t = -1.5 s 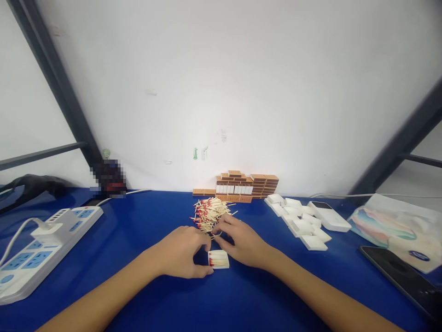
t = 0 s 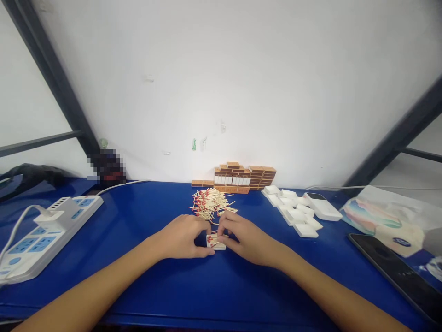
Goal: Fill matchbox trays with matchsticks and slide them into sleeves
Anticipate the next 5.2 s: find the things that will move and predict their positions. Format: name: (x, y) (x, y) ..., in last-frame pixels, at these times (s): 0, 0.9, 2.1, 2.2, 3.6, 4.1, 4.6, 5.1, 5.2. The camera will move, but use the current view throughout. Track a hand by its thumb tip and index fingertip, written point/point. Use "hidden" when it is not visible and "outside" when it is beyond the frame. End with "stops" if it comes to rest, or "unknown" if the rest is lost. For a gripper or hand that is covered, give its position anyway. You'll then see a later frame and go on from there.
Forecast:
red-tipped matchstick: hidden (222, 226) (216, 238) (216, 239) hidden hidden hidden hidden hidden
red-tipped matchstick: hidden hidden hidden hidden hidden (219, 225) (223, 228) (216, 235) (216, 236)
right hand: (221, 236)/(221, 238) (232, 224)/(233, 227) (220, 243)/(223, 245) (219, 242)/(221, 245) (226, 236)/(231, 240) (225, 230)/(223, 229) (233, 223)/(235, 228) (224, 239)/(225, 243) (225, 238)/(226, 241)

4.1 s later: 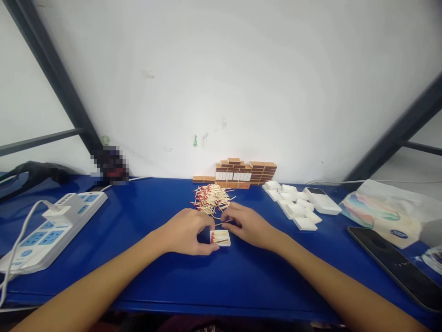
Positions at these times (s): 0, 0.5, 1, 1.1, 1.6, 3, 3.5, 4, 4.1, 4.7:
red-tipped matchstick: (220, 219) (225, 222) (217, 229) (217, 230) (218, 233) hidden hidden hidden hidden hidden
small bunch of matchsticks: hidden hidden hidden hidden hidden (219, 225) (220, 220) (218, 218) (218, 219) (223, 207)
right hand: (226, 224)/(225, 222) (234, 217)/(236, 221) (225, 232)/(227, 235) (226, 231)/(227, 234) (223, 237)/(229, 241) (225, 226)/(224, 225) (227, 220)/(230, 223) (223, 218)/(225, 219) (225, 216)/(227, 218) (228, 209)/(224, 207)

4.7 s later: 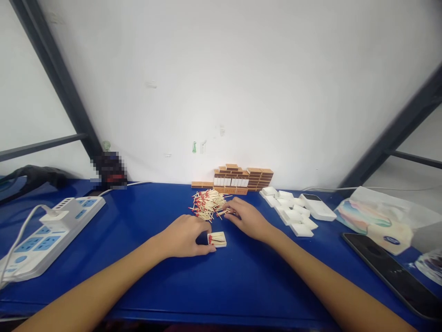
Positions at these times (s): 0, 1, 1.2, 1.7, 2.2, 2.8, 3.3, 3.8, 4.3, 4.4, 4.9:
small bunch of matchsticks: (222, 213) (222, 217) (215, 229) (215, 231) hidden hidden hidden hidden hidden hidden hidden
small bunch of matchsticks: hidden hidden hidden hidden (229, 222) (229, 222) (227, 211) (233, 211) (231, 215) (231, 215) (216, 230)
left hand: (215, 249)/(209, 239) (213, 242)/(205, 233) (214, 242)/(205, 235) (213, 243)/(206, 234) (213, 241)/(204, 233) (212, 240)/(205, 232) (213, 243)/(207, 235) stops
right hand: (226, 215)/(223, 212) (227, 215)/(228, 220) (220, 228)/(220, 233) (222, 230)/(223, 232) (244, 220)/(242, 221) (234, 219)/(236, 224) (232, 218)/(233, 223) (238, 211)/(237, 212) (238, 214)/(239, 217) (238, 213)/(239, 217) (222, 228)/(224, 231)

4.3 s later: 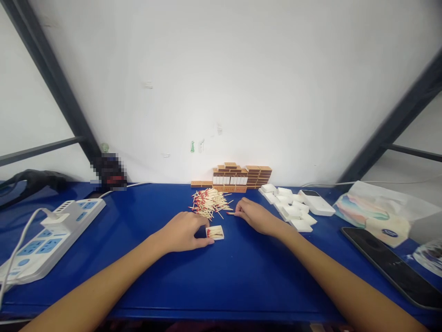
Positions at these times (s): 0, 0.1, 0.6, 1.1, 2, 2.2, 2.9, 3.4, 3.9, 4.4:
small bunch of matchsticks: (231, 213) (230, 213) (215, 228) (216, 232) hidden hidden hidden hidden hidden hidden
small bunch of matchsticks: hidden hidden hidden hidden (226, 209) (226, 210) (230, 212) (219, 220) (214, 231) hidden
right hand: (237, 211)/(238, 215) (237, 211)/(238, 215) (222, 226)/(224, 229) (222, 229)/(221, 232) (232, 208)/(233, 211) (232, 209)/(234, 212) (235, 209)/(237, 213) (226, 217)/(229, 222) (222, 232)/(223, 236) (233, 213)/(235, 214)

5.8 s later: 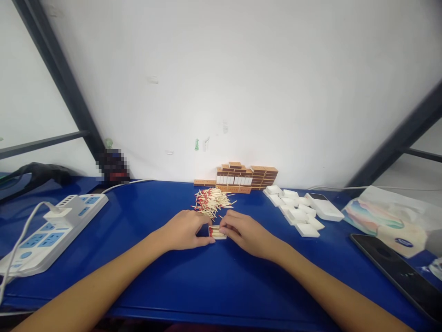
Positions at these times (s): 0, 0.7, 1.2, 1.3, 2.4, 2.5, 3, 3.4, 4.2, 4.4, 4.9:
right hand: (223, 228)/(223, 234) (223, 233)/(225, 233) (223, 234)/(225, 234) (223, 233)/(224, 234) (221, 236)/(226, 232) (221, 237)/(226, 233) (221, 237)/(220, 241) (221, 236)/(221, 238) (226, 232)/(225, 236) (231, 220)/(232, 223) (254, 200)/(257, 203)

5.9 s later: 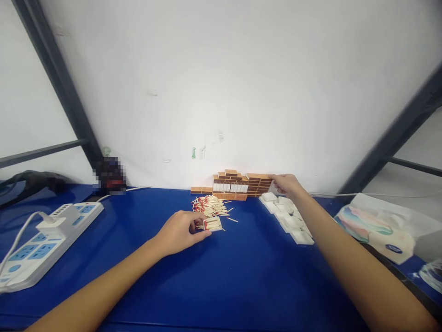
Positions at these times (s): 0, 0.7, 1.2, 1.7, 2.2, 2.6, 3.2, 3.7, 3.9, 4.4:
white matchbox tray: (213, 224) (208, 213) (211, 213) (212, 216) (212, 218) (211, 226) (209, 241) (212, 236) (214, 234) (217, 229)
orange matchbox sleeve: (268, 176) (226, 215) (229, 215) (230, 217) (226, 220) (221, 226) (215, 236) (215, 243) (217, 226) (218, 222)
left hand: (210, 233)/(207, 226) (209, 218)/(204, 208) (210, 220)/(205, 208) (210, 224)/(205, 212) (210, 226)/(206, 213) (216, 238)/(211, 220) (219, 257)/(217, 219) (221, 267)/(223, 224) (219, 242)/(217, 215) (212, 221)/(209, 214)
right hand: (266, 173)/(273, 180) (230, 211)/(236, 222) (232, 210)/(238, 221) (233, 212)/(240, 222) (232, 215)/(238, 224) (227, 223)/(230, 226) (222, 229)/(208, 217) (219, 233)/(205, 226) (222, 225)/(213, 216) (222, 227)/(226, 223)

